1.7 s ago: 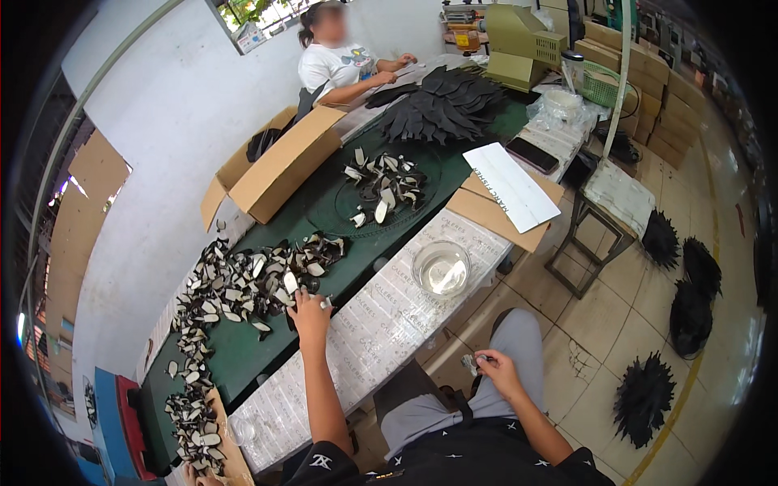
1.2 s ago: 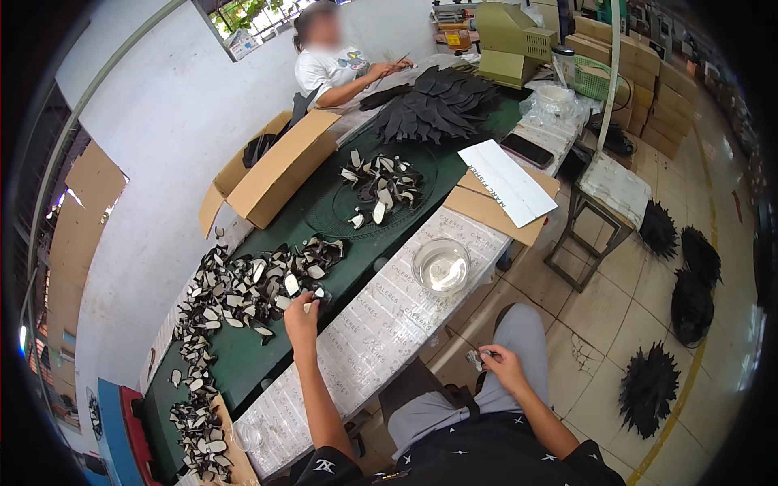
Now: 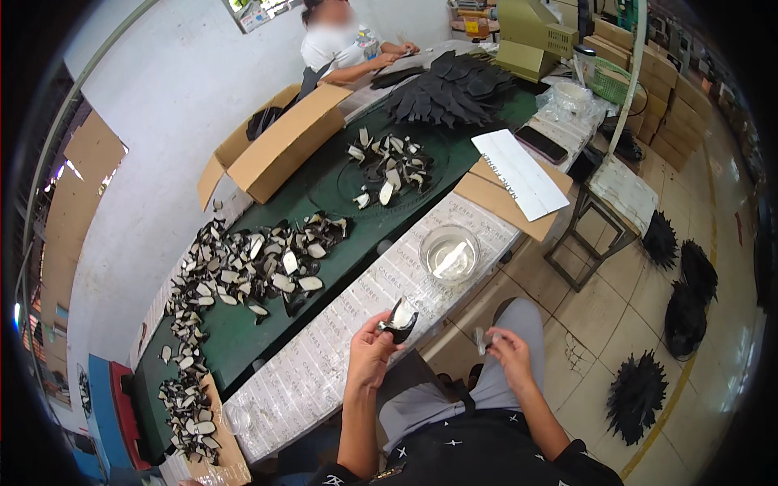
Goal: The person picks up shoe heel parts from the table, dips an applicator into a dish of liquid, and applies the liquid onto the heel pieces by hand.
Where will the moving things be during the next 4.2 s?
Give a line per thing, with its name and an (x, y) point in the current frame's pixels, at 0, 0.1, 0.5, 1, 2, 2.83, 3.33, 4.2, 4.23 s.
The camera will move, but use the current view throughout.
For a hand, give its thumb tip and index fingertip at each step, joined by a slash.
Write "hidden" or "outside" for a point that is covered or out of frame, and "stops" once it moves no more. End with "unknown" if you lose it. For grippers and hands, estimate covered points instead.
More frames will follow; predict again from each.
small gray applicator tool: (485, 340) (490, 329) (448, 343) (449, 345) (450, 339) (470, 336) (448, 340) (467, 346) (465, 347)
black and white shoe heel: (399, 322) (408, 326) (421, 332) (433, 337) (440, 341) stops
left hand: (391, 332)/(389, 313) (401, 340)/(402, 322) (414, 343)/(421, 328) (422, 344)/(431, 332) (430, 347)/(437, 336) (419, 342)/(435, 335) (430, 350)/(438, 340) (425, 345)/(437, 340) (425, 345)/(437, 340)
right hand: (496, 337)/(491, 331) (506, 327)/(499, 318) (462, 353)/(459, 339) (457, 358)/(452, 344) (461, 352)/(457, 336) (483, 338)/(481, 322) (463, 350)/(459, 336) (477, 350)/(476, 333) (474, 352)/(473, 334)

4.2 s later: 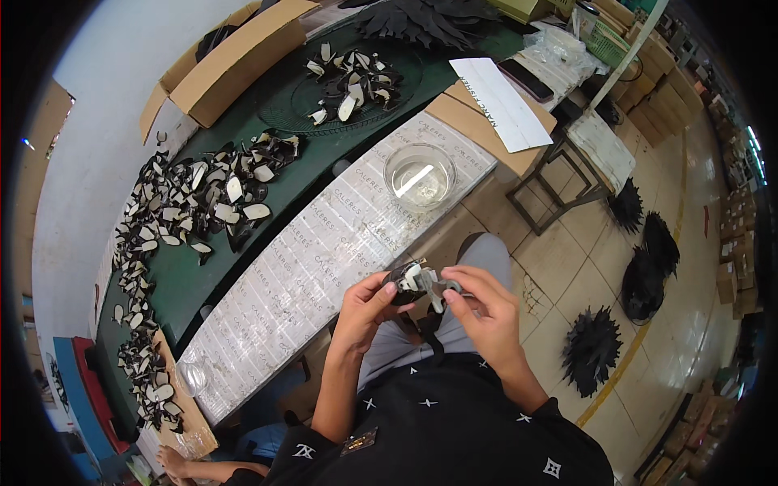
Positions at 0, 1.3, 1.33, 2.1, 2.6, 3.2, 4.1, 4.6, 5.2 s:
small gray applicator tool: (440, 288) (435, 283) (436, 282) (455, 271) (493, 258) (518, 259) (482, 255) (475, 260) (461, 263)
black and white shoe heel: (407, 283) (411, 283) (411, 283) (411, 281) (331, 110) (321, 114) stops
black and white shoe heel: hidden hidden hidden hidden hidden hidden (284, 213) (291, 206) (387, 252)
left hand: (390, 284)/(403, 278) (391, 281)/(404, 278) (391, 281)/(404, 278) (390, 278)/(404, 276) (333, 132)/(310, 107) (255, 222)/(239, 207) (283, 220)/(277, 216) (288, 213)/(289, 205) (369, 260)/(368, 241)
right hand: (451, 294)/(449, 274) (447, 298)/(445, 278) (446, 297)/(444, 277) (464, 287)/(465, 268) (514, 257)/(503, 249) (526, 263)/(522, 256) (497, 258)/(492, 245) (490, 265)/(484, 252) (475, 271)/(471, 251)

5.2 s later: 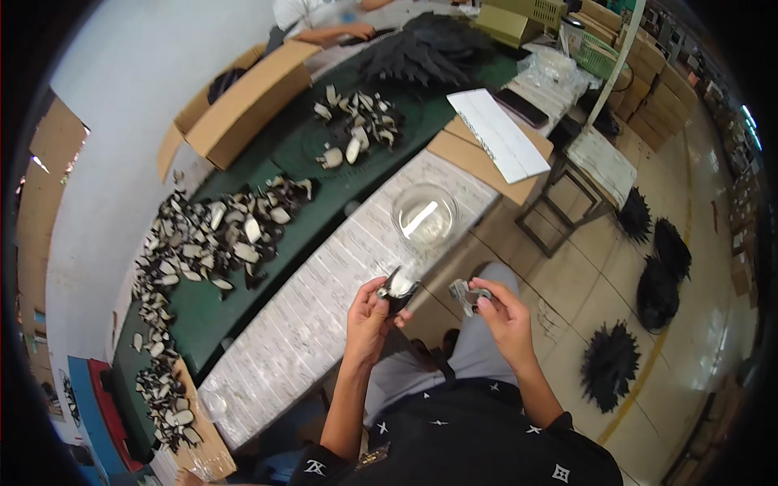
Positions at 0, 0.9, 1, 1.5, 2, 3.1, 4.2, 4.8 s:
small gray applicator tool: (467, 295) (441, 308) (440, 307) (448, 315) (441, 309) (451, 303) (437, 312) (464, 297)
black and white shoe heel: (399, 288) (420, 307) stops
left hand: (382, 297)/(381, 278) (418, 316)/(419, 304) (417, 316)/(419, 304) (412, 313)/(415, 305) (415, 316)/(417, 308) (412, 315)/(416, 309) stops
right hand: (480, 302)/(476, 283) (447, 330)/(441, 312) (447, 331)/(441, 313) (462, 319)/(457, 301) (453, 320)/(448, 303) (462, 314)/(461, 295) (449, 322)/(445, 304) (471, 312)/(471, 293)

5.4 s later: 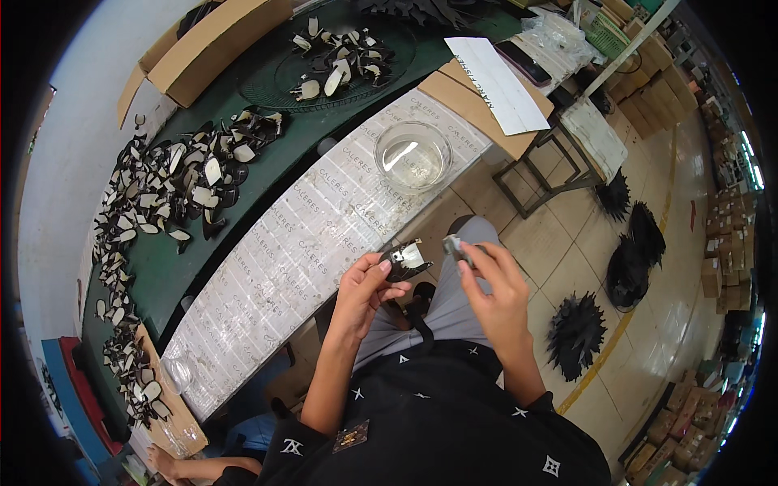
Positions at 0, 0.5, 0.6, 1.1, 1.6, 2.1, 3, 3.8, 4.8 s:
small gray applicator tool: (457, 250) (454, 262) (448, 266) (446, 261) (440, 260) (441, 259) (443, 262) (429, 270) (430, 279)
black and white shoe heel: (406, 261) (348, 320) (343, 327) (299, 73) (286, 54) stops
black and white shoe heel: hidden hidden hidden hidden (227, 150) (248, 165) (338, 207) (395, 259) (406, 264)
black and white shoe heel: hidden hidden hidden hidden (246, 156) (244, 154) (297, 164) stops
left hand: (383, 262)/(388, 259) (345, 322)/(370, 290) (338, 323)/(368, 295) (276, 90)/(264, 73) (245, 159)/(231, 144) (252, 162)/(242, 163) (336, 209)/(333, 196) (380, 268)/(379, 258) (390, 271)/(390, 264)
right hand: (465, 267)/(468, 247) (463, 264)/(461, 252) (458, 266)/(455, 257) (453, 259)/(451, 252) (446, 261)/(444, 253) (447, 260)/(445, 251) (449, 262)/(447, 254) (444, 290)/(443, 272) (448, 282)/(443, 263)

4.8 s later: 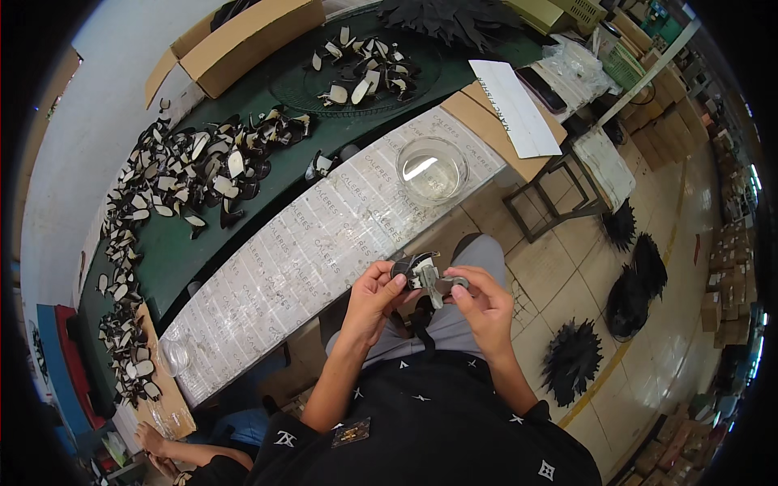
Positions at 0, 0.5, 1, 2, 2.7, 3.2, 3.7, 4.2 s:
small gray applicator tool: (439, 286) (442, 277) (445, 266) (435, 285) (438, 279) (457, 270) (434, 275) (465, 264)
right hand: (455, 290)/(452, 272) (454, 287)/(454, 267) (453, 285)/(453, 266) (446, 294)/(446, 274) (449, 294)/(450, 275) (467, 281)/(471, 262) (448, 294)/(448, 273) (473, 280)/(477, 261)

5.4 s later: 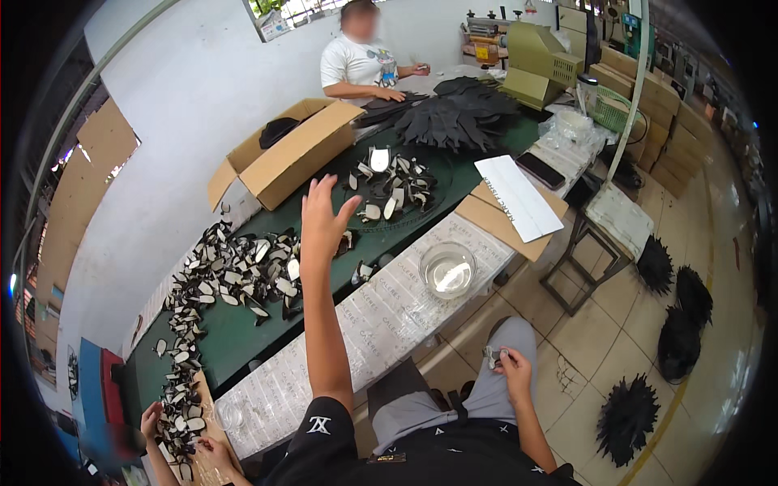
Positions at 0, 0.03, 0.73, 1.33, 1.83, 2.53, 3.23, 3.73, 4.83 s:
small gray applicator tool: (492, 357) (494, 356) (493, 358) (489, 371) (494, 374) (495, 376) (471, 366) (433, 376) (442, 373)
black and white shoe heel: hidden hidden (285, 281) (296, 281) (377, 325) (373, 321) (424, 361) (424, 372) (431, 372)
left hand: (362, 196)/(344, 175) (354, 206)/(333, 186) (290, 291)/(288, 281) (303, 287)/(303, 282) (390, 342)/(387, 335) (370, 324)/(365, 317) (412, 369)/(413, 358) (415, 377)/(417, 367) (420, 379)/(422, 368)
right hand: (503, 354)/(500, 349) (503, 354)/(500, 349) (503, 353)/(499, 350) (502, 370)/(496, 365) (508, 370)/(501, 364) (508, 372)/(500, 366) (483, 371)/(480, 355) (443, 390)/(438, 375) (456, 379)/(452, 362)

